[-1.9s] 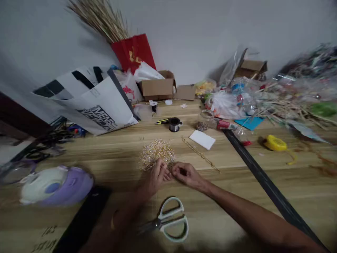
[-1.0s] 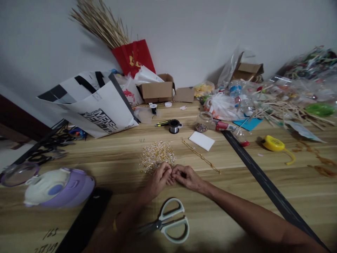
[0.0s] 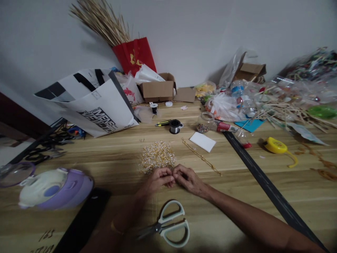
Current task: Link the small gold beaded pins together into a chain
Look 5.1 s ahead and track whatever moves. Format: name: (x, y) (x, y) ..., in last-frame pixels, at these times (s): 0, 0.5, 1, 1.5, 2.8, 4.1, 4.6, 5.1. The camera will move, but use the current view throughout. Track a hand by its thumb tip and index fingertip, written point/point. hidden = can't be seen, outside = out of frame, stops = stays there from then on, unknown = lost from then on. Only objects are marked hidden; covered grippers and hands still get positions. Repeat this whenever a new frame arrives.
left hand: (176, 179)/(173, 180) (173, 174)/(171, 176) (171, 172)/(169, 174) (173, 177)/(171, 176) (174, 178)/(172, 181) (173, 175)/(171, 180) (173, 173)/(170, 178) (173, 176)/(171, 177)

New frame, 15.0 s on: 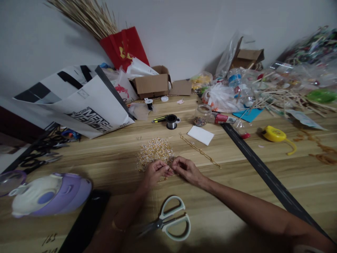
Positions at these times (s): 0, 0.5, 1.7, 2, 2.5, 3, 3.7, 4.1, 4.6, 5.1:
left hand: (171, 167)/(168, 169) (171, 166)/(167, 168) (173, 171)/(171, 170) (172, 169)/(170, 171) (173, 170)/(172, 172) (170, 170)/(170, 173) (166, 172)/(168, 175) (167, 168)/(168, 168) (170, 167)/(170, 169) (171, 169)/(170, 173)
right hand: (173, 167)/(175, 170) (173, 168)/(174, 171) (174, 166)/(175, 169) (174, 165)/(172, 165) (172, 167)/(173, 170) (175, 166)/(170, 160) (172, 176)/(165, 168) (174, 172)/(169, 171) (173, 169)/(173, 169) (171, 172)/(172, 173)

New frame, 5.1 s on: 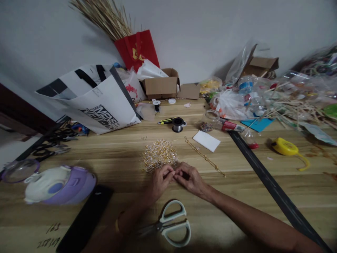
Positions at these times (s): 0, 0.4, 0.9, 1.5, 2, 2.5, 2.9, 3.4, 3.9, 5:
short gold beaded pin chain: (174, 174) (175, 173) (175, 173) (171, 174) (163, 182) (157, 180) (156, 181) (159, 180) stops
left hand: (175, 173)/(173, 176) (176, 174)/(175, 177) (175, 172)/(173, 176) (173, 176)/(172, 176) (159, 189)/(161, 189) (147, 185)/(152, 186) (146, 185)/(147, 188) (141, 184)/(144, 184) (136, 179)/(138, 181) (171, 177)/(172, 179)
right hand: (175, 176)/(176, 177) (174, 174)/(177, 178) (175, 174)/(177, 177) (176, 172)/(178, 176) (176, 179)/(176, 182) stops

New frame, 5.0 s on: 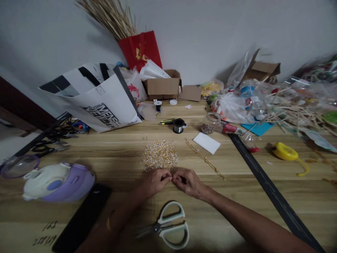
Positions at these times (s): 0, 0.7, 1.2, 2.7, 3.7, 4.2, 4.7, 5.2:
left hand: (170, 178)/(171, 180) (169, 181)/(170, 183) (168, 180)/(171, 183) (168, 168)/(168, 172) (160, 163)/(164, 159) (160, 170)/(161, 172) (161, 164)/(161, 166) (163, 162)/(161, 162)

